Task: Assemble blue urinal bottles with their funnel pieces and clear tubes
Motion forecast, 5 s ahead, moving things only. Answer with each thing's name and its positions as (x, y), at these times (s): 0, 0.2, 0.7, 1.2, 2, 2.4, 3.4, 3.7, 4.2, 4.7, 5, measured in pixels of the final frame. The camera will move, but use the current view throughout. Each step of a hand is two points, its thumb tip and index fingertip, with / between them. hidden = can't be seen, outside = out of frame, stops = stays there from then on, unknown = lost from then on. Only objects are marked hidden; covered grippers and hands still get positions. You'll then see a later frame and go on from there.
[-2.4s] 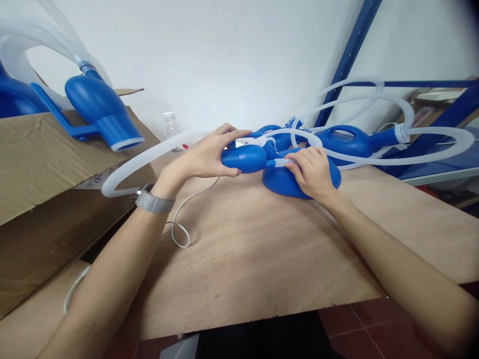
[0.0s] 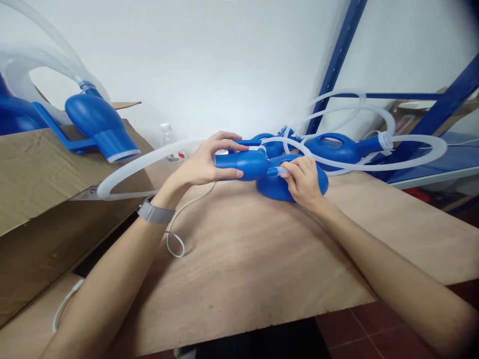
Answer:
blue funnel piece with handle: (242, 165) (243, 166) (243, 166) (245, 163) (231, 152) (232, 152) (239, 156) (244, 159) (247, 157) (244, 154) (245, 158)
clear corrugated tube: (148, 160) (149, 161) (145, 161) (143, 161) (136, 162) (135, 164) (136, 163) (141, 171) (148, 178) (143, 174) (145, 174)
left hand: (246, 179)/(250, 154) (246, 180)/(249, 154) (249, 178)/(251, 156) (252, 178)/(251, 152) (243, 170)/(243, 143) (244, 170)/(241, 142) (254, 175)/(251, 152) (252, 175)/(256, 157) (250, 171)/(255, 154) (248, 164)/(249, 144) (247, 168)/(250, 148)
right hand: (283, 173)/(276, 166) (281, 174)/(273, 168) (276, 179)/(270, 171) (277, 178)/(271, 169) (279, 174)/(275, 165) (288, 151)/(273, 159) (268, 166)/(261, 177) (266, 169)/(261, 182) (267, 166)/(258, 176) (269, 166)/(255, 170) (263, 168)/(256, 179)

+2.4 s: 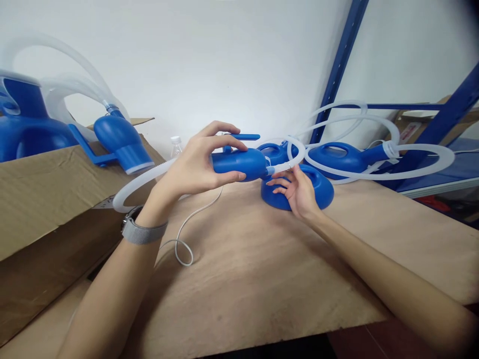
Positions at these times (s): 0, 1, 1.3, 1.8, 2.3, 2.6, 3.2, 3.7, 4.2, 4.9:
blue funnel piece with handle: (239, 165) (246, 168) (251, 170) (254, 169) (251, 166) (251, 169) (252, 168) (250, 168) (252, 170) (252, 173)
clear corrugated tube: (150, 175) (154, 176) (158, 182) (163, 188) (159, 185) (160, 185) (159, 196) (157, 191) (156, 185) (157, 190)
left hand: (251, 181)/(248, 155) (261, 186)/(257, 164) (259, 186)/(262, 169) (257, 182)/(261, 166) (254, 175)/(255, 157) (253, 179)/(256, 160) (258, 177)/(251, 159) (255, 179)/(252, 159) (247, 180)/(258, 164) (249, 182)/(261, 168)
right hand: (292, 162)/(278, 168) (273, 176)/(267, 187) (271, 179)/(267, 192) (273, 176)/(263, 185) (275, 176)/(261, 180) (268, 179)/(262, 189) (272, 175)/(266, 183) (269, 178)/(264, 187) (273, 178)/(264, 186) (268, 183)/(264, 192)

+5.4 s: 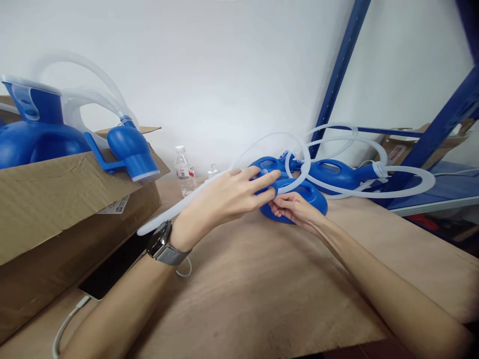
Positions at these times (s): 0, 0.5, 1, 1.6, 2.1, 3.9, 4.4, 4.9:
blue funnel piece with handle: (262, 185) (261, 186) (248, 182) (250, 178) (254, 183) (286, 148) (299, 196) (264, 216)
clear corrugated tube: (180, 207) (319, 144) (311, 158) (313, 156) (315, 164) (364, 128) (196, 187) (226, 158)
left hand: (257, 192)/(263, 193) (260, 196)/(265, 186) (259, 187)/(246, 173) (257, 188)/(250, 167) (259, 196)/(257, 173) (243, 187)/(248, 144) (178, 204)/(177, 188) (203, 162)/(206, 162)
right hand: (271, 198)/(273, 208) (270, 197)/(271, 206) (269, 193)/(270, 204) (270, 187)/(264, 193) (282, 183)/(273, 187) (287, 142)/(284, 139) (305, 181)/(300, 177) (262, 200)/(259, 195)

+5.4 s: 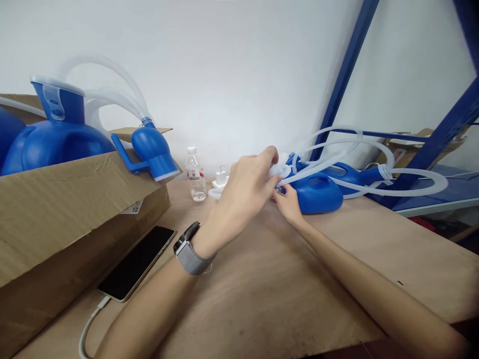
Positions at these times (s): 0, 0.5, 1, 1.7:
blue funnel piece with handle: (267, 204) (256, 193) stops
clear corrugated tube: (299, 175) (294, 197) (298, 213) (298, 213)
clear corrugated tube: (433, 188) (433, 188) (433, 188) (435, 177)
left hand: (273, 175)/(278, 167) (264, 202)/(263, 197) (276, 212)/(263, 209) (271, 220)/(265, 205)
right hand: (267, 184)/(269, 182) (267, 201)/(263, 200) (373, 203)/(375, 196) (375, 182)/(373, 173)

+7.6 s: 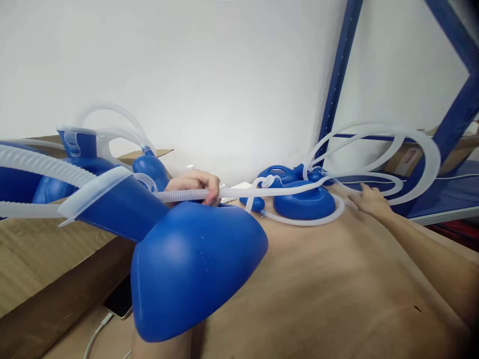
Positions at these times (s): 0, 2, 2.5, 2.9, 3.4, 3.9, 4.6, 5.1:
blue urinal bottle with white cap: (193, 261) hidden hidden (245, 238) (244, 231) (233, 241) (223, 246) (223, 246)
clear corrugated tube: (359, 178) hidden (408, 152) (408, 159) (397, 162) (406, 196) (369, 153) (365, 149)
blue funnel piece with handle: hidden hidden (311, 262) (285, 240) (282, 224) (277, 215) (282, 244) (280, 231)

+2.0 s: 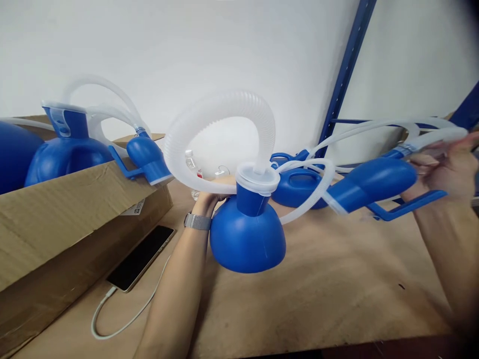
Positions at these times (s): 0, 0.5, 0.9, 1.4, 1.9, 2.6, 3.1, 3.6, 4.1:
blue urinal bottle with white cap: hidden hidden (240, 219) (240, 214) (229, 224) (219, 228) stops
clear corrugated tube: hidden (424, 127) (419, 142) (405, 146) (409, 182) (376, 137) (373, 132) (371, 139) (369, 135)
blue funnel piece with handle: hidden (306, 244) (281, 225) (280, 210) (275, 202) (278, 229) (277, 217) (277, 221) (278, 222)

